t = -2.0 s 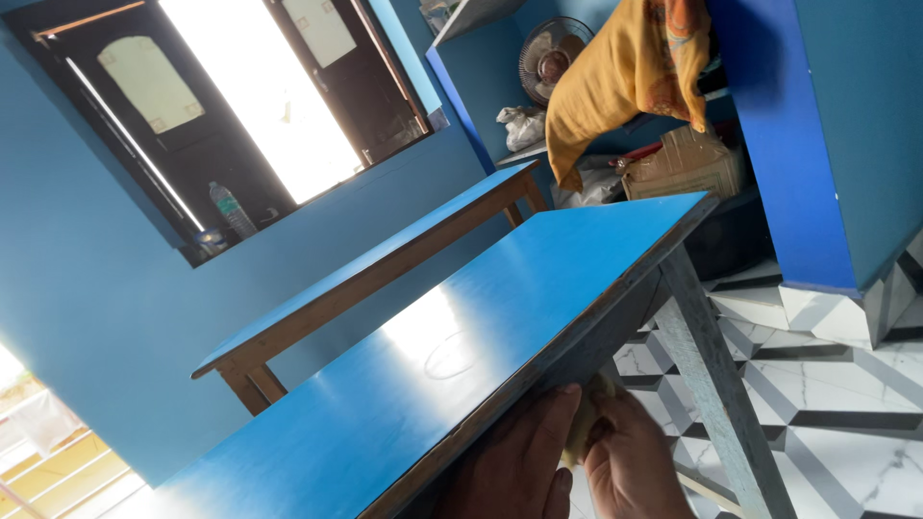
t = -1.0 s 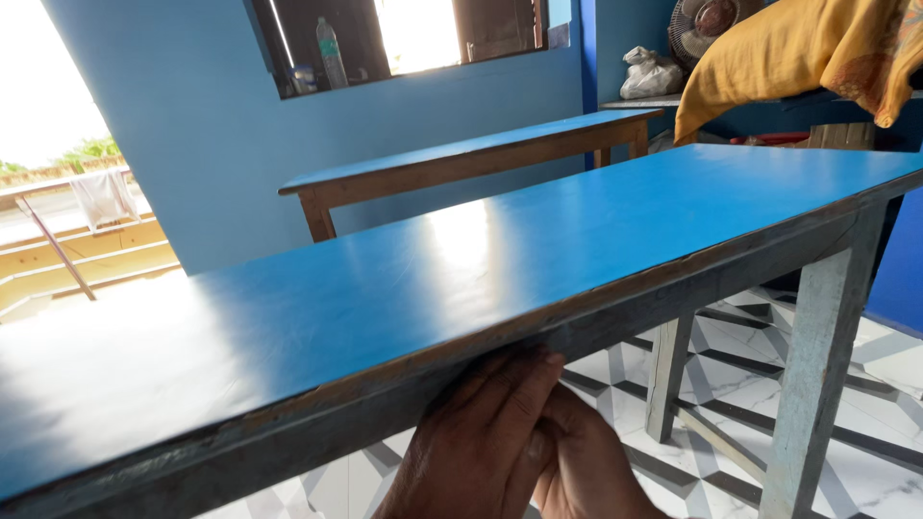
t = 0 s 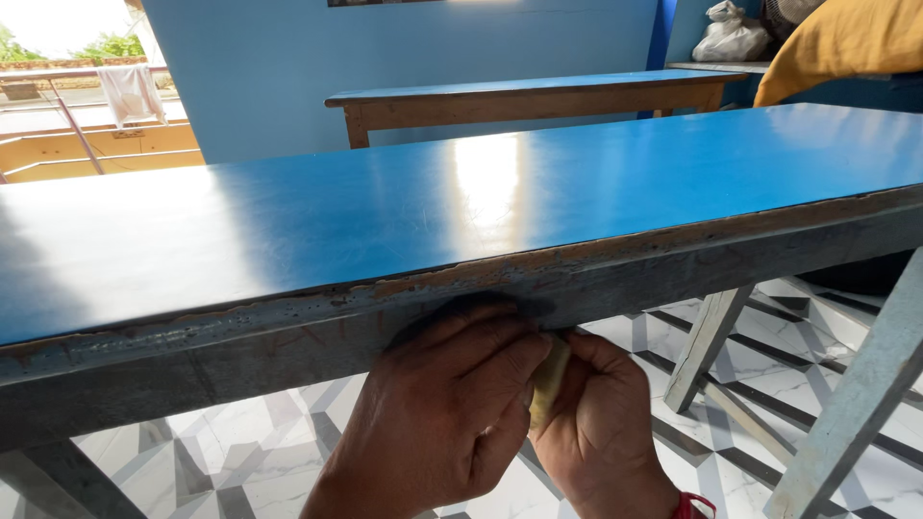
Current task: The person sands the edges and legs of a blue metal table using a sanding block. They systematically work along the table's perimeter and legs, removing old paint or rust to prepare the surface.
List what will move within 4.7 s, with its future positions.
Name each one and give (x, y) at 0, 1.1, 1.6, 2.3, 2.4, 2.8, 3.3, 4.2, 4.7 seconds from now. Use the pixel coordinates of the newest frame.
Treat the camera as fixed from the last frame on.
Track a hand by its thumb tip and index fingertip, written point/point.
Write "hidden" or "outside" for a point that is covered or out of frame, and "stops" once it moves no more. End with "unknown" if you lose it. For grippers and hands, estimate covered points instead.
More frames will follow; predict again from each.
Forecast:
yellow-olive sanding sponge: (548, 381) hidden hidden (459, 382) (469, 383) (462, 390) (448, 397) (410, 404) (413, 405)
left hand: (531, 386)/(539, 347) (536, 392)/(543, 351) (529, 402)/(537, 361) (487, 425)/(416, 429) (496, 430)/(413, 436) (487, 413)/(477, 371) (454, 388)/(432, 356) (393, 384)/(389, 368) (397, 393)/(384, 372)
right hand: (571, 336)/(545, 327) (535, 367)/(515, 370) (543, 353)/(517, 343) (518, 360)/(490, 345) (525, 361)/(493, 341) (508, 356)/(481, 349) (490, 364)/(470, 361) (460, 397)/(433, 371) (451, 396)/(426, 368)

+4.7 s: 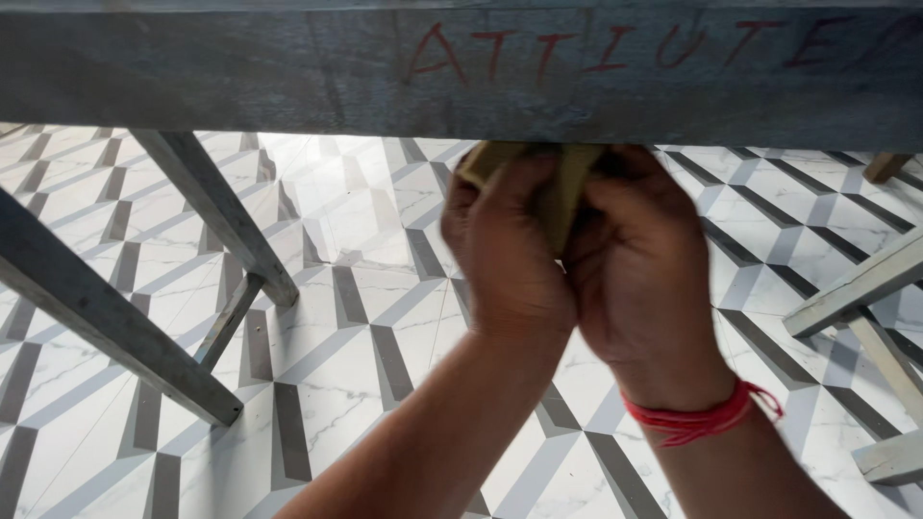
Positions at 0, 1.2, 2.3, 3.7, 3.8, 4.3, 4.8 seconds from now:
yellow-olive sanding sponge: (551, 180) (495, 158) (292, 173) outside outside outside (257, 164)
left hand: (537, 157)/(525, 135) (511, 133)/(541, 125) (265, 159)/(282, 138) outside outside outside (304, 172)/(321, 178)
right hand: (605, 179)/(581, 136) (566, 164)/(562, 128) (389, 178)/(386, 157) (93, 159)/(82, 144) (20, 151)/outside outside (338, 169)/(325, 143)

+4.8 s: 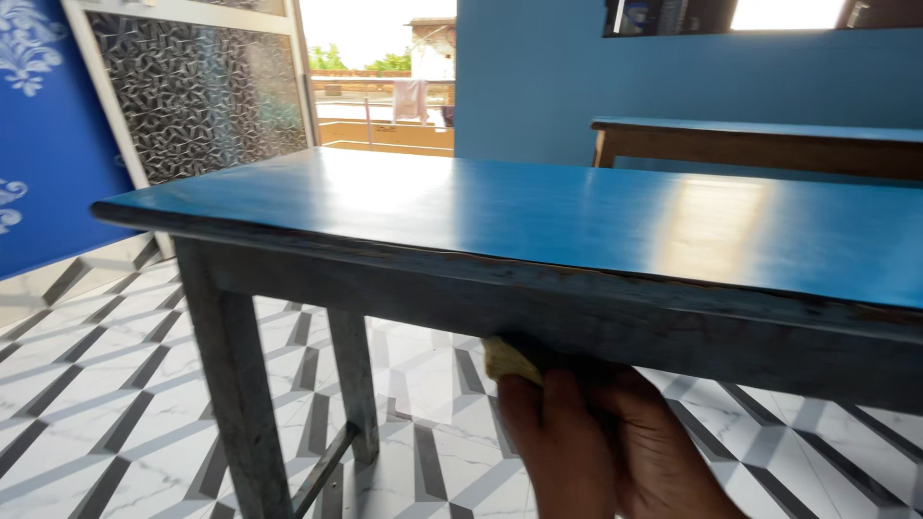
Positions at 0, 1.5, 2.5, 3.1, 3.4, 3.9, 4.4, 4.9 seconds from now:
yellow-olive sanding sponge: (513, 360) outside outside outside outside hidden outside outside
left hand: (556, 373)/(555, 375) outside outside outside outside outside unknown
right hand: (590, 377)/(562, 350) outside outside outside outside unknown

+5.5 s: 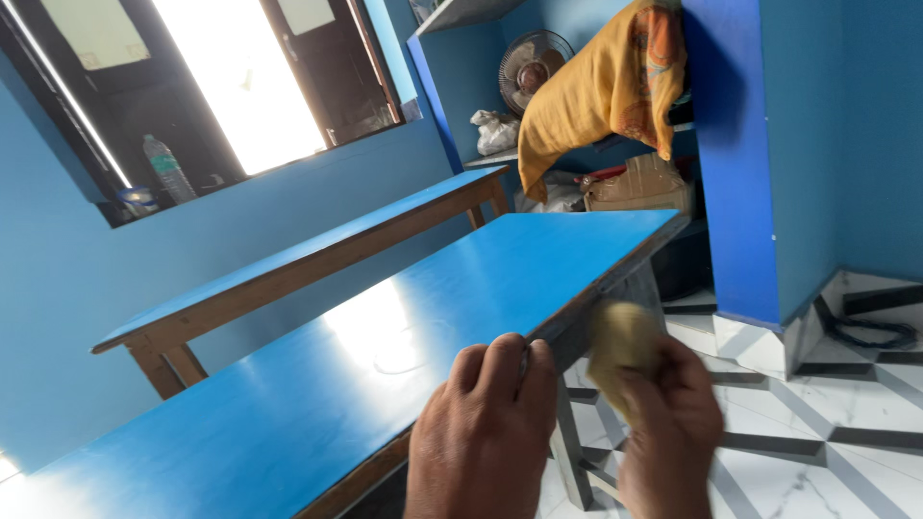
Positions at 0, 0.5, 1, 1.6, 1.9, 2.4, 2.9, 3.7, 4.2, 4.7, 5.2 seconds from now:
yellow-olive sanding sponge: (625, 350) (589, 285) (619, 259) (633, 249) (615, 265) (465, 379) (426, 377) hidden hidden hidden hidden
left hand: (539, 396)/(536, 342) (495, 373)/(481, 326) (584, 336)/(572, 263) (593, 348)/(576, 257) (581, 332)/(559, 269) (413, 439)/(394, 381) (435, 462)/(404, 381) (422, 428)/(379, 362) (390, 445)/(347, 393) (326, 481)/(281, 432) outside/(236, 470)
right hand: (629, 375)/(650, 336) (589, 309)/(598, 276) (620, 283)/(623, 273) (638, 253)/(641, 226) (624, 277)/(624, 246) (471, 405)/(477, 355) (473, 411)/(446, 373) (466, 319)/(458, 326) (399, 394)/(394, 373) (307, 479)/(307, 441) (341, 447)/(338, 431)

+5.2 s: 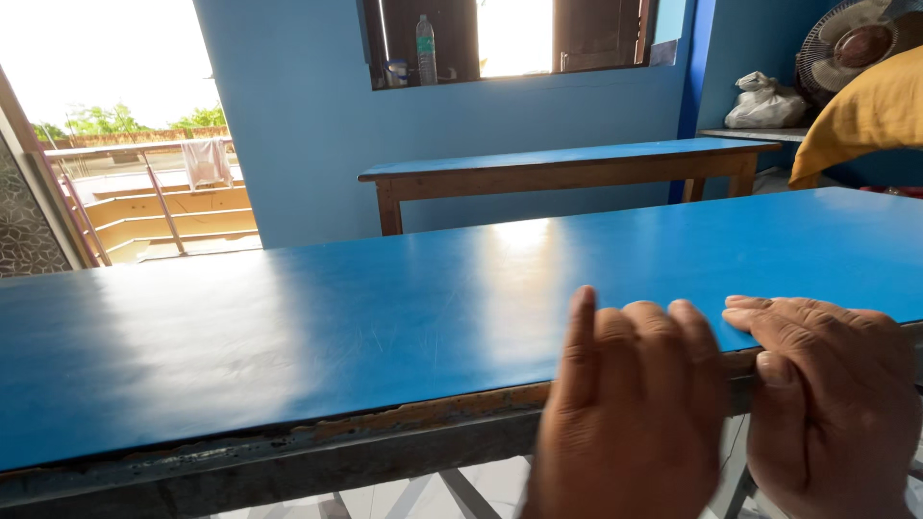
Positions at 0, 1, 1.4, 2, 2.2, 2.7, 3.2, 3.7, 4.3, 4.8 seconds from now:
yellow-olive sanding sponge: hidden (659, 326) (663, 360) (652, 372) (696, 347) (699, 365) (684, 365) (598, 378) (533, 389) (490, 396)
left hand: (696, 362)/(673, 305) (687, 388)/(683, 315) (669, 376)/(645, 306) (685, 442)/(649, 307) (671, 378)/(678, 293) (672, 384)/(673, 298) (654, 388)/(651, 299) (607, 408)/(583, 319) (563, 442)/(510, 328) (511, 440)/(463, 336)
right hand: (770, 336)/(736, 320) (776, 334)/(744, 325) (772, 332)/(737, 316) (761, 331)/(729, 315) (756, 330)/(728, 313) (747, 332)/(720, 315) (743, 331)/(717, 316) (749, 330)/(728, 321) (741, 336)/(728, 323) (598, 362)/(593, 335)

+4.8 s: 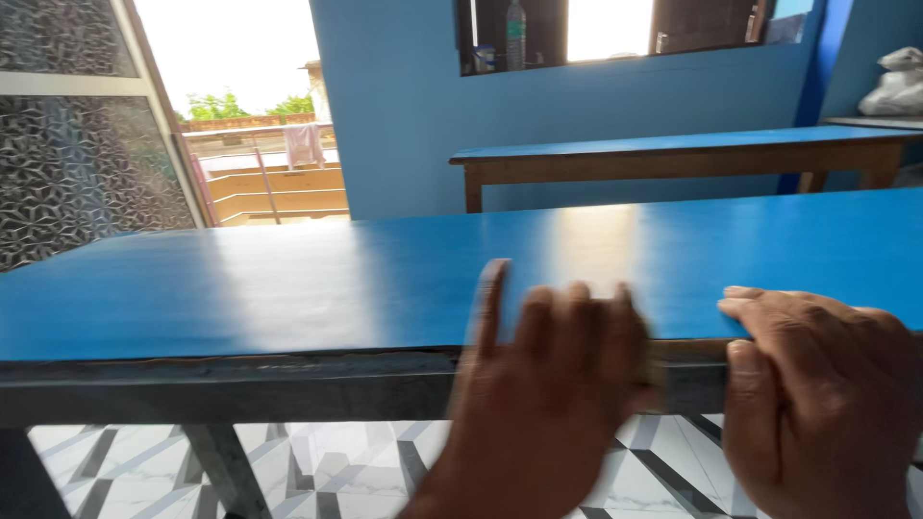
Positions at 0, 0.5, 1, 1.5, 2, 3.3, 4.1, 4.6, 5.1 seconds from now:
yellow-olive sanding sponge: (637, 353) (545, 360) (483, 346) (422, 331) (424, 356) (401, 375) (326, 376) (123, 396) outside
left hand: (653, 399)/(616, 293) (549, 391)/(525, 304) (541, 365)/(530, 296) (500, 369)/(475, 297) (485, 398)/(451, 303) (513, 456)/(511, 354) (378, 429)/(369, 363) (196, 416)/(152, 368) (16, 413)/outside
right hand: (746, 340)/(738, 315) (753, 353)/(750, 318) (756, 344)/(750, 321) (739, 355)/(735, 328) (742, 359)/(749, 329) (738, 359)/(737, 334) (480, 396)/(489, 336) (330, 421)/(317, 353) (152, 424)/(149, 362)

